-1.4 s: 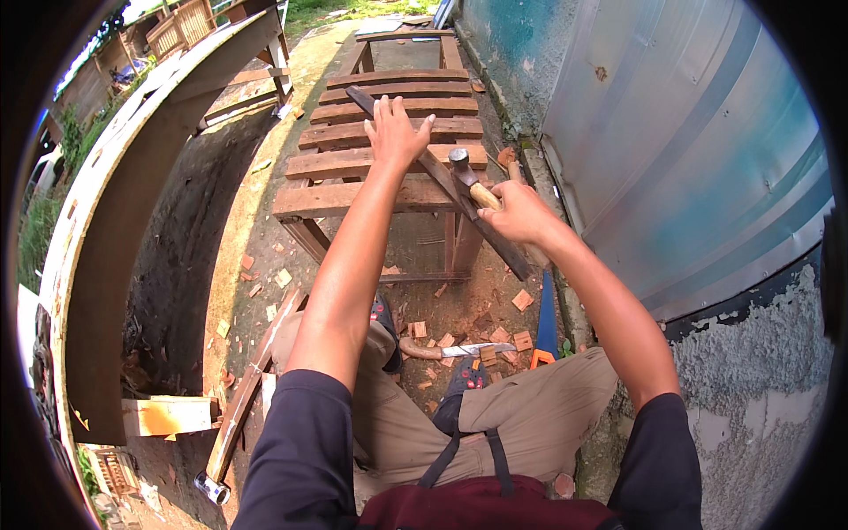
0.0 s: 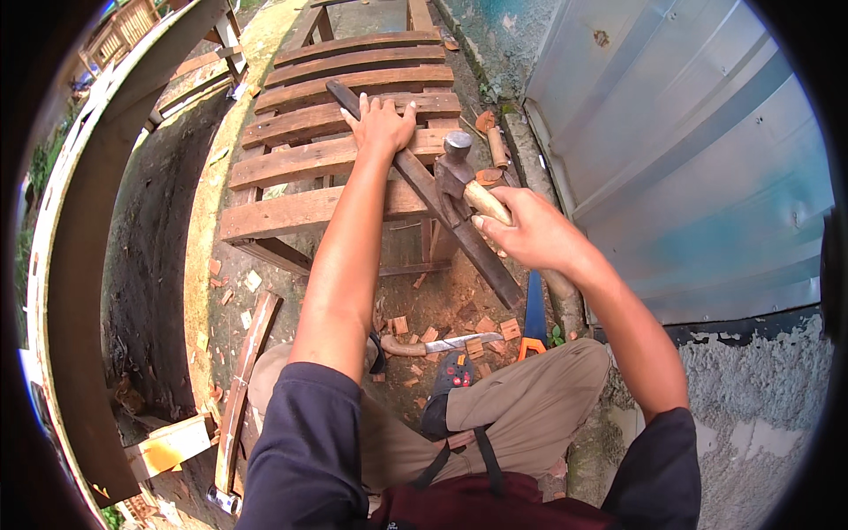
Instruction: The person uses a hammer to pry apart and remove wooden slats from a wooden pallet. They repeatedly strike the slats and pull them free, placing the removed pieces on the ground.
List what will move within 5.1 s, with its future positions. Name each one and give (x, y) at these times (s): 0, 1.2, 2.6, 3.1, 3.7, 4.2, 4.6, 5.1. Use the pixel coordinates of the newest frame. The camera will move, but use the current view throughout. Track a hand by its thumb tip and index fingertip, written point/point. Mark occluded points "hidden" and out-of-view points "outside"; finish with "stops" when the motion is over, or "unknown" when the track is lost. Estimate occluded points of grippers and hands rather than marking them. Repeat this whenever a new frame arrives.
claw hammer with wooden handle: (480, 196) (544, 346) (534, 132) (524, 172) (535, 136) (531, 182) (532, 173) (572, 158)
left hand: (411, 105)/(388, 100) (461, 192)/(431, 166) (471, 196)/(434, 181) stops
right hand: (482, 222)/(489, 208) (543, 341)/(533, 344) (544, 182)/(551, 138) (540, 197)/(538, 174) (545, 186)/(551, 137) (548, 218)/(550, 175) (538, 212)/(550, 176) (552, 195)/(574, 155)

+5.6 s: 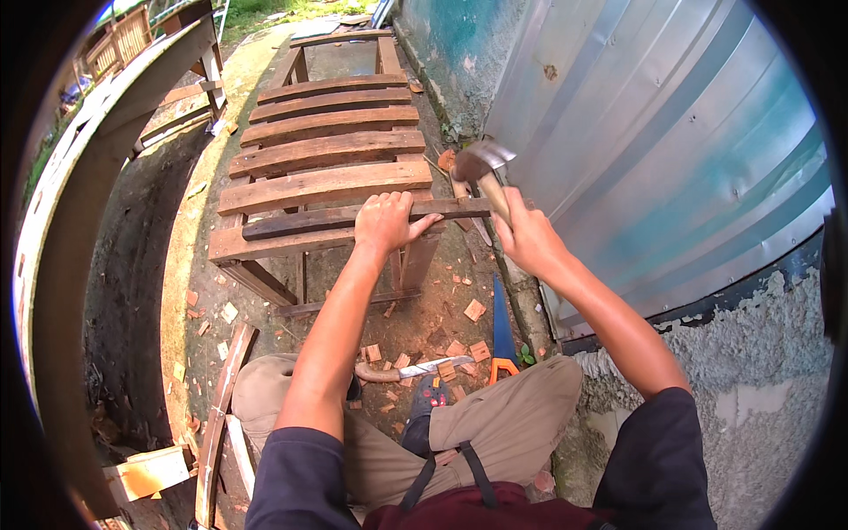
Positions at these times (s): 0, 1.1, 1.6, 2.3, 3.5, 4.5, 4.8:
claw hammer with wooden handle: (490, 187) (486, 163) (498, 195) (482, 371) (500, 393) (510, 386) (515, 369)
long dark wooden slat: (384, 215) (379, 214) (386, 212) (489, 235) (452, 305) (474, 302) (481, 287)
left hand: (436, 217)/(402, 207) (429, 217)/(395, 210) (432, 215)/(398, 203) (467, 226)/(435, 259) (393, 322)/(360, 300) (375, 332)/(350, 304) (361, 316)/(344, 307)
right hand: (494, 207)/(502, 190) (487, 198)/(502, 193) (495, 207)/(498, 223) (489, 393)/(481, 397) (506, 419)/(495, 415) (513, 404)/(503, 398) (516, 392)/(506, 386)

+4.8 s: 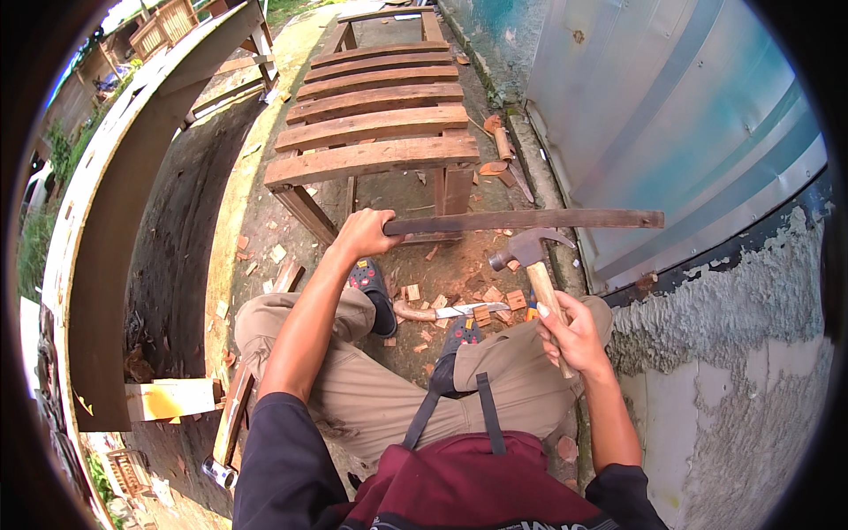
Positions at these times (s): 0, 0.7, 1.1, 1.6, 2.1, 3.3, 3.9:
claw hammer with wooden handle: (542, 285) (531, 280) (526, 302) (564, 280) (527, 292) (554, 298) (498, 326)
long dark wooden slat: (517, 219) (503, 213) (495, 227) (495, 146) (519, 152) (496, 231) (450, 270)
left hand: (403, 238)/(389, 230) (385, 233)/(379, 225) (370, 235)/(366, 228) (435, 258)/(418, 260) (433, 260)/(419, 252) (388, 290)/(378, 278) (348, 331)/(335, 324)
right hand: (541, 308)/(534, 305) (525, 300)/(519, 297) (526, 332)/(519, 321) (551, 301)/(553, 289) (515, 307)/(515, 302) (550, 317)/(545, 317) (502, 345)/(494, 342)

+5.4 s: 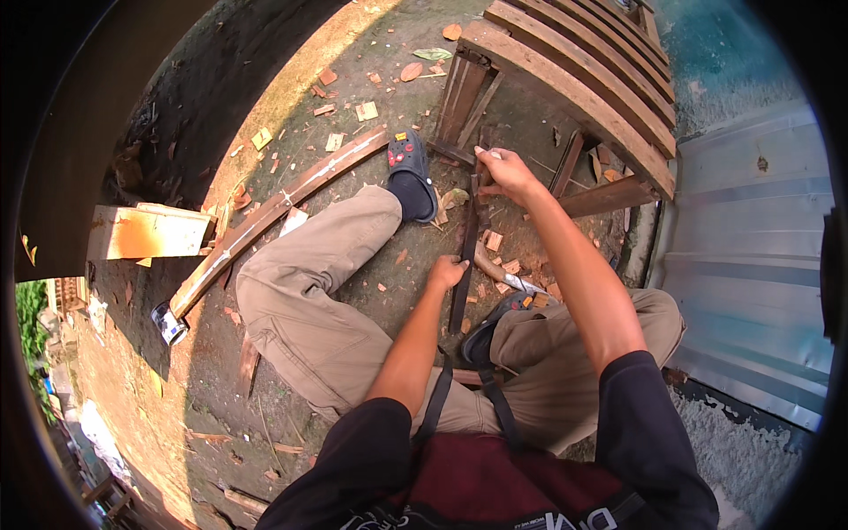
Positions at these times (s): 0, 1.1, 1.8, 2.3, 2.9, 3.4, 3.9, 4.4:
claw hammer with wooden handle: (488, 179) (491, 190) (495, 198) (492, 206) (481, 199) (467, 196) (495, 202) (467, 198)
long dark wooden slat: (469, 238) (479, 206) (482, 210) (491, 189) stops
left hand: (468, 262)/(458, 263) (454, 193)/(468, 200) (487, 207)/(494, 215) (502, 216)/(492, 195) (423, 219)/(419, 215) (472, 202)/(466, 182) (501, 196)/(494, 174) (446, 208)/(454, 178)
right hand: (480, 151)/(479, 162) (511, 164)/(497, 185) (495, 178)/(489, 196) (499, 208)/(502, 189) (462, 190)/(466, 193) (470, 213)/(478, 192) (539, 286)/(539, 284) (550, 310)/(570, 305)

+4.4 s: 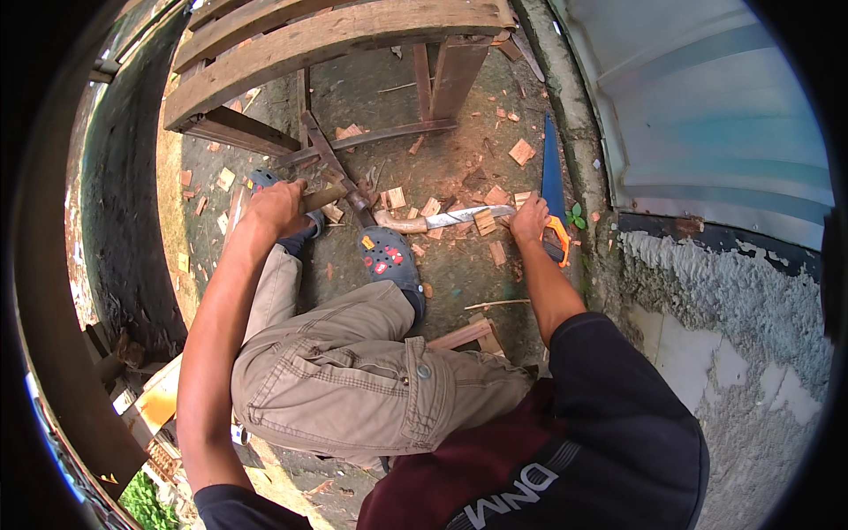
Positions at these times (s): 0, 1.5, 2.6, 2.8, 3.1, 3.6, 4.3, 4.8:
claw hammer with wooden handle: (322, 197) (314, 175) (311, 162) (317, 166) (324, 166) (326, 203) (310, 233) (276, 297)
small square wood block: (523, 200) (381, 208) (359, 194) stops
left hand: (307, 225)/(299, 191) (290, 154)/(298, 153) (269, 127)/(298, 132) (277, 139)/(305, 136) (252, 159)/(290, 137) (282, 199)/(324, 173) (289, 153)/(310, 147) (324, 227)/(325, 231)
right hand: (516, 213)/(534, 195) (390, 209)/(390, 203) (381, 167)/(387, 170) (325, 110)/(335, 117) (267, 119)/(285, 142) (319, 189)/(324, 203) (294, 138)/(382, 180) (177, 226)/(317, 250)

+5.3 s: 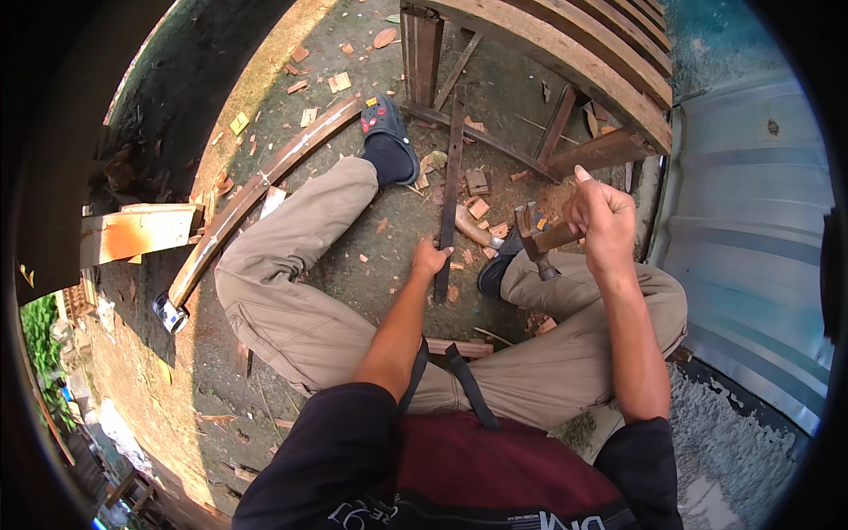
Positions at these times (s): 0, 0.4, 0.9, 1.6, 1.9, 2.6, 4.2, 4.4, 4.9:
claw hammer with wooden handle: (556, 236) (546, 219) (505, 248) (516, 240) (506, 263) (497, 290) (491, 240) (489, 241) (504, 252)
long dark wooden slat: (450, 196) (454, 191) (479, 195) (497, 238) (479, 236) (456, 249) (436, 293) (430, 292) (445, 276)
left hand: (452, 249)/(435, 238) (455, 236)/(440, 236) (433, 216)/(451, 213) (434, 238)/(439, 227) (427, 232)/(443, 235) (456, 251)/(453, 242) (415, 261)/(442, 266) (411, 257)/(442, 270) (421, 253)/(441, 248)
right hand: (581, 170)/(590, 221) (578, 165)/(583, 214) (550, 161)/(564, 193) (566, 152)/(572, 184) (568, 178)/(569, 223) (560, 211)/(542, 237) (454, 231)/(466, 254) (455, 231)/(470, 259) (482, 225)/(474, 253)

